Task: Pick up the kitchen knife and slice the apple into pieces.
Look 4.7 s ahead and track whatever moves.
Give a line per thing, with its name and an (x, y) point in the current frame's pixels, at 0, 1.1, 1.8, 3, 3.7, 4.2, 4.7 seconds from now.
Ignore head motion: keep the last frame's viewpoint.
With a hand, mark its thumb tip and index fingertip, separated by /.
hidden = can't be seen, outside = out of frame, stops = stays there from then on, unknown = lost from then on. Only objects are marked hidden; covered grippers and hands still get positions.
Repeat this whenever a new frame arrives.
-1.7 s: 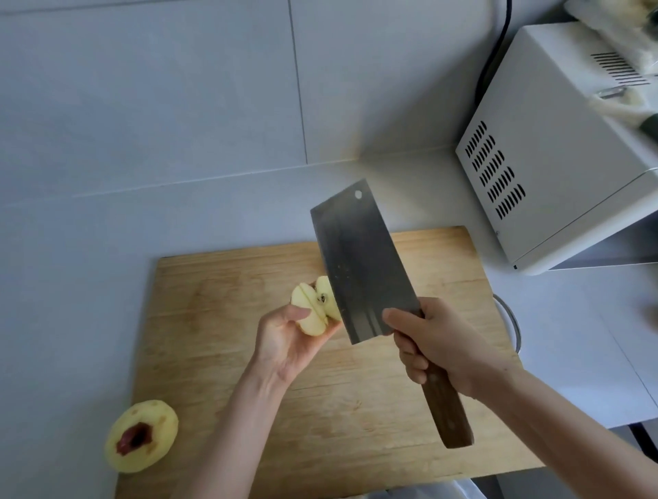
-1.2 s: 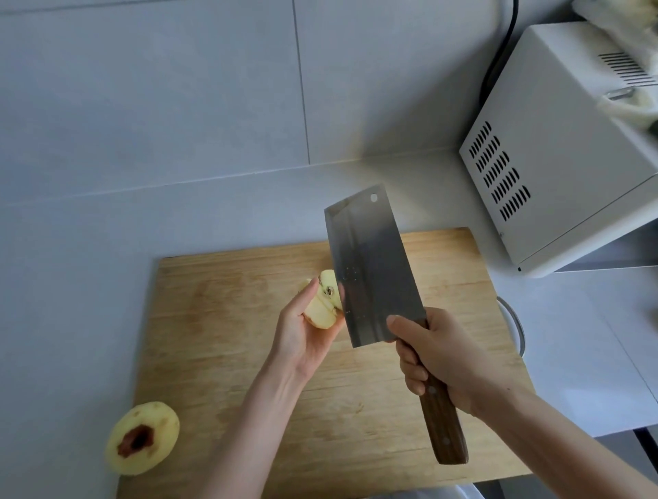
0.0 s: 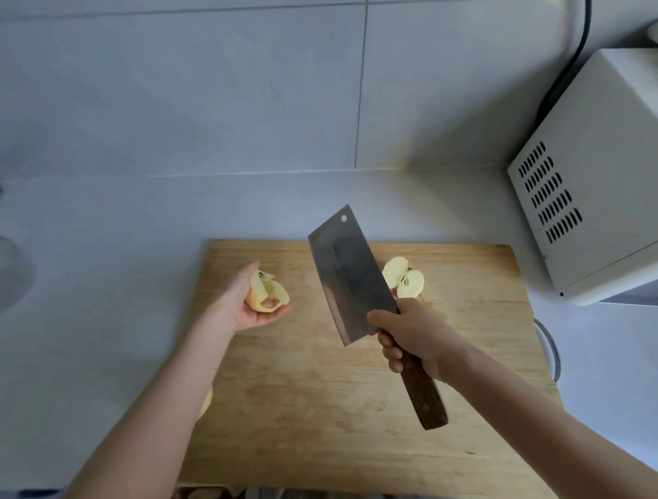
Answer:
cleaver with wooden handle: (364, 294) (435, 334) (497, 350) (484, 328) (497, 335) (495, 335) (478, 326)
peeled apple half: (266, 293) (392, 339) (450, 346) (467, 351) stops
left hand: (265, 261)/(274, 281) (400, 356)/(394, 311) (468, 357)/(434, 323) (463, 356)/(460, 350) stops
right hand: (372, 324)/(375, 327) (470, 366)/(488, 390) (537, 394)/(559, 423) (512, 374)/(529, 389) (529, 382)/(547, 400) (526, 382)/(550, 405) (507, 373)/(515, 385)

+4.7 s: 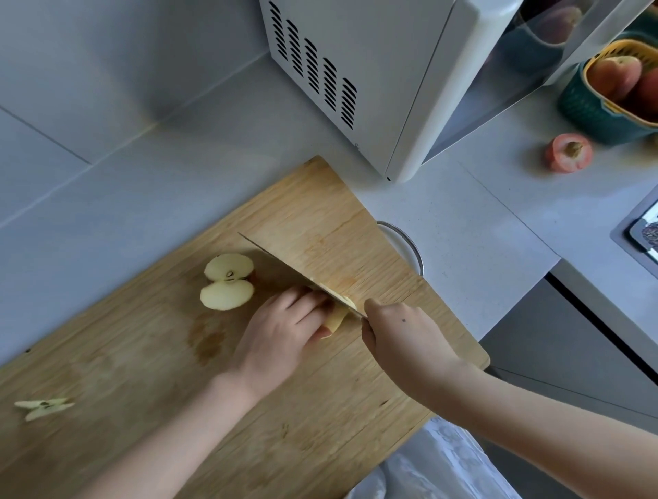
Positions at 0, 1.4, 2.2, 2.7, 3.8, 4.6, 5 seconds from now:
cleaver with wooden handle: (321, 286) (332, 285) (336, 279) (332, 299) (329, 302) (330, 302) (337, 283)
right hand: (371, 314)/(380, 328) (378, 315)/(403, 337) (375, 312)/(395, 331) (383, 325)/(406, 352) (381, 329)/(399, 355) (377, 330)/(397, 358) (371, 315)/(386, 337)

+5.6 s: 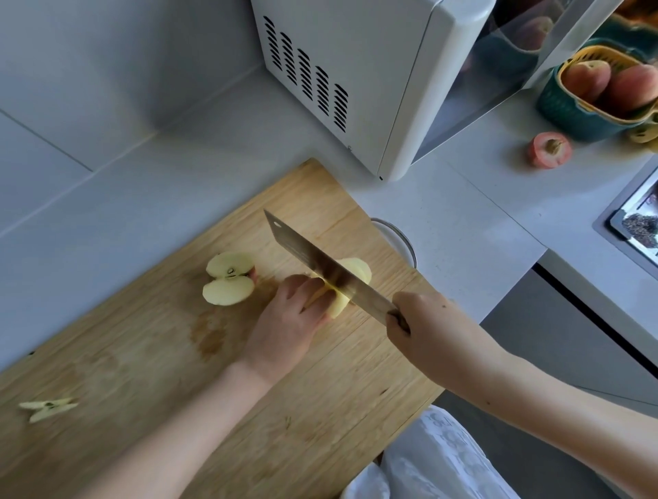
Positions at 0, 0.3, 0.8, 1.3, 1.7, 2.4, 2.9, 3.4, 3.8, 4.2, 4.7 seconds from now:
cleaver with wooden handle: (342, 280) (330, 277) (334, 278) (320, 272) (333, 278) (325, 268) (330, 278) (327, 264) (334, 277) (327, 279) (324, 268)
left hand: (325, 315)/(337, 287) (322, 314)/(328, 293) (320, 308)/(334, 287) (324, 307)/(321, 293) (322, 308)/(329, 287) (323, 312)/(322, 292) (326, 309)/(327, 289) (323, 311)/(320, 292) (326, 310)/(325, 289) (326, 308)/(324, 289) (324, 312)/(308, 295)
right hand: (389, 306)/(410, 329) (369, 303)/(383, 322) (381, 308)/(404, 330) (358, 298)/(373, 315) (379, 305)/(399, 329) (363, 299)/(381, 319) (376, 303)/(395, 326) (366, 298)/(383, 320) (380, 307)/(401, 330) (372, 304)/(390, 328) (367, 303)/(385, 324)

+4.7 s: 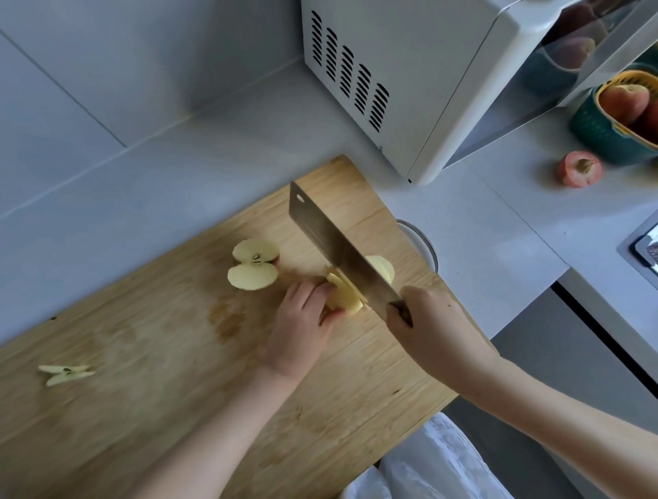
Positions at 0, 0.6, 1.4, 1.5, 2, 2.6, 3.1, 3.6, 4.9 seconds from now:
cleaver with wooden handle: (352, 262) (355, 276) (356, 264) (356, 270) (345, 272) (348, 270) (332, 266) (344, 273) (330, 271)
right hand: (391, 302)/(409, 324) (396, 307)/(417, 334) (398, 302)/(415, 325) (399, 305)/(420, 327) (387, 301)/(404, 324) (395, 307)/(416, 330) (366, 299)/(381, 319) (387, 307)/(405, 334) (361, 306)/(378, 327)

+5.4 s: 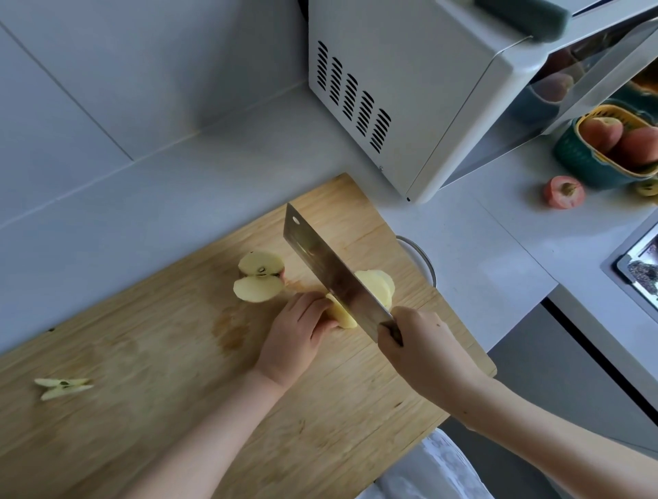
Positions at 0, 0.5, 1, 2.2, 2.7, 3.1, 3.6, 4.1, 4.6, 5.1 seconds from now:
cleaver with wooden handle: (345, 285) (336, 283) (338, 288) (331, 287) (338, 288) (334, 290) (333, 290) (366, 309) (369, 320) (459, 321)
peeled apple half: (342, 313) (342, 313) (341, 314) (339, 313) (340, 315) (339, 316) (340, 316) (380, 313) hidden hidden
left hand: (337, 316)/(329, 305) (335, 315)/(330, 305) (336, 317)/(330, 305) (332, 314)/(328, 307) (335, 316)/(328, 309) (330, 314)/(327, 309) (332, 313)/(327, 306) (313, 328)/(306, 337) (415, 323)/(417, 305) (369, 286)/(369, 268)
right hand: (384, 320)/(402, 344) (370, 317)/(389, 339) (377, 322)/(393, 346) (361, 318)/(378, 340) (376, 325)/(393, 349) (370, 323)/(388, 347) (365, 326)/(382, 350) (424, 351)/(426, 334) (427, 370)/(434, 353) (513, 349)/(515, 341)

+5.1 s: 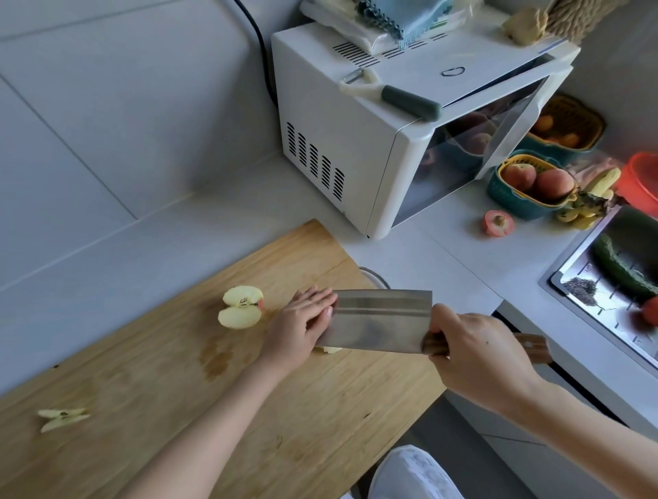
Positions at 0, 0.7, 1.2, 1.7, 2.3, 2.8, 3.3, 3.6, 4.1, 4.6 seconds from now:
cleaver with wooden handle: (401, 326) (353, 282) (300, 284) (279, 281) (252, 300) (248, 314) (249, 317) (251, 314) (251, 318) (256, 317)
peeled apple half: (241, 307) (241, 307) (241, 307) (254, 311) (199, 338) (193, 346) (189, 343) (195, 341) (196, 345) (205, 342)
left hand: (332, 306)/(334, 293) (286, 303)/(288, 298) (208, 307)/(203, 325) (261, 315)/(241, 302) (214, 330)/(223, 319) (211, 323)/(216, 319) (217, 318)/(215, 318) (225, 319)/(222, 321) (199, 308)/(224, 314) (203, 305)/(218, 311)
right hand: (445, 345)/(443, 336) (392, 320)/(403, 307) (338, 314)/(347, 300) (298, 299)/(309, 315) (272, 314)/(286, 331) (265, 331)/(277, 347) (263, 340)/(273, 354) stops

